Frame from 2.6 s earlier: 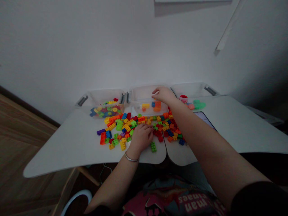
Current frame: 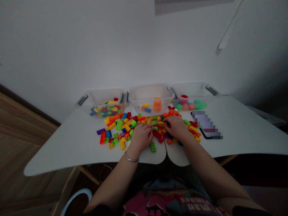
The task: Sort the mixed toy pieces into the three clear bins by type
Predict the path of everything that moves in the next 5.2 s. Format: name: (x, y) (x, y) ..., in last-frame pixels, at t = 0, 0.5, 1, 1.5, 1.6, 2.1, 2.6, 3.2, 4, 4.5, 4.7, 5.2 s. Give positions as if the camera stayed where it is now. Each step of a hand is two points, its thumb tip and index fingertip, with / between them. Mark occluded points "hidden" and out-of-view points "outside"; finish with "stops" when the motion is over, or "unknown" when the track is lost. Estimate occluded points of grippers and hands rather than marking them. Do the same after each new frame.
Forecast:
yellow building block: (162, 125) (162, 125) (167, 109) (159, 86) (155, 88) (151, 96) (151, 108) stops
small red building block: hidden hidden hidden hidden hidden hidden hidden hidden (177, 122) (179, 122) (180, 120) (183, 97)
right hand: (165, 125)/(164, 122) (164, 126)/(165, 124) (169, 112)/(169, 107) (158, 87)/(160, 84) (155, 89)/(156, 87) (152, 96)/(152, 94) (163, 98)/(160, 94) (181, 125)/(181, 120) (174, 124)/(173, 121) (174, 121)/(177, 121) (176, 122)/(178, 120) (178, 99)/(185, 91)

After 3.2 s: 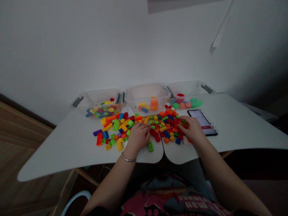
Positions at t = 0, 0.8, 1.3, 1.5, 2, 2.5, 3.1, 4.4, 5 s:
small red building block: hidden (173, 121) (175, 120) (177, 119) (178, 95) (161, 90) (160, 109) stops
red building block: hidden hidden hidden hidden hidden hidden hidden (170, 119) (175, 111)
right hand: (178, 124)/(178, 119) (170, 123)/(170, 120) (171, 120)/(174, 119) (172, 121)/(174, 119) (173, 98)/(180, 90) (157, 93)/(158, 91) (161, 91)/(161, 89) (167, 120)/(167, 117) (174, 113)/(175, 110)

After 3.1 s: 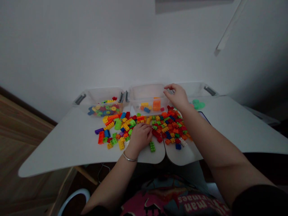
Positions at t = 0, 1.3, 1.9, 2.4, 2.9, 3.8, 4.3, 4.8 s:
red building block: hidden (172, 120) (178, 112) (171, 84) (151, 92) (151, 103) stops
right hand: (165, 92)/(164, 89) (170, 121)/(169, 117) (177, 114)/(178, 111) (171, 87)/(171, 83) (150, 93)/(150, 92) (163, 100)/(161, 96) (160, 121)/(155, 115) (161, 121)/(157, 117)

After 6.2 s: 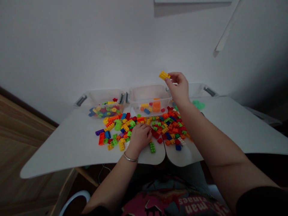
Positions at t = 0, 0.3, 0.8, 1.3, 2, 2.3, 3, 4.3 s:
wide yellow building block: (164, 76) (151, 87) (150, 105) stops
small red building block: hidden hidden hidden hidden hidden (187, 124) (186, 122) (162, 88)
right hand: (165, 78)/(167, 75) (152, 88)/(153, 86) (150, 94)/(151, 91) (170, 112)/(168, 110) (178, 128)/(176, 122) (184, 126)/(181, 122) (185, 124)/(182, 120) (161, 89)/(162, 87)

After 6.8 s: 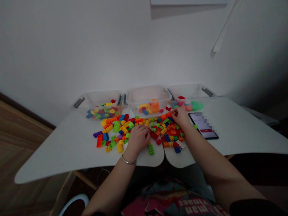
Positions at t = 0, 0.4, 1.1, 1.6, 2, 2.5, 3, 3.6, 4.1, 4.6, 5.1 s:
flat orange building block: (173, 111) (175, 107) (154, 87) (151, 99) (149, 108) (149, 108) (149, 108) hidden hidden hidden hidden
orange building block: hidden hidden hidden hidden hidden (167, 116) (167, 116) (158, 124) (147, 109) (136, 90) (138, 96)
left hand: (149, 132)/(151, 133) (149, 132)/(151, 133) (148, 133)/(150, 133) (148, 133)/(150, 134) (148, 133)/(150, 134) (149, 133)/(151, 133) (148, 133)/(151, 133) (153, 130)/(156, 121) (147, 113)/(147, 106) (137, 91)/(134, 89) (138, 97)/(136, 95)
right hand: (172, 114)/(172, 113) (177, 108)/(178, 109) (156, 85)/(157, 85) (149, 98)/(150, 98) (159, 92)/(157, 91) (165, 116)/(163, 113) (164, 117)/(166, 115) (158, 125)/(159, 124) (165, 127)/(163, 125) stops

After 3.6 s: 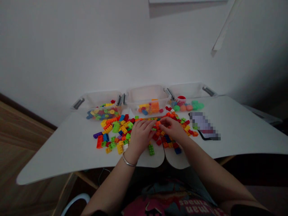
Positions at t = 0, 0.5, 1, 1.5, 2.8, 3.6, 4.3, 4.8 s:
orange building block: (158, 125) (147, 110) (136, 90) (137, 97) (136, 110) stops
lime green building block: hidden hidden hidden hidden (144, 132) (139, 122) (136, 90) hidden
left hand: (153, 130)/(156, 122) (147, 113)/(146, 106) (136, 92)/(134, 89) (137, 97)/(136, 96) (146, 135)/(146, 128) (142, 126)/(137, 119) (137, 93)/(136, 83) (140, 99)/(138, 98)
right hand: (158, 125)/(159, 124) (165, 127)/(163, 125) stops

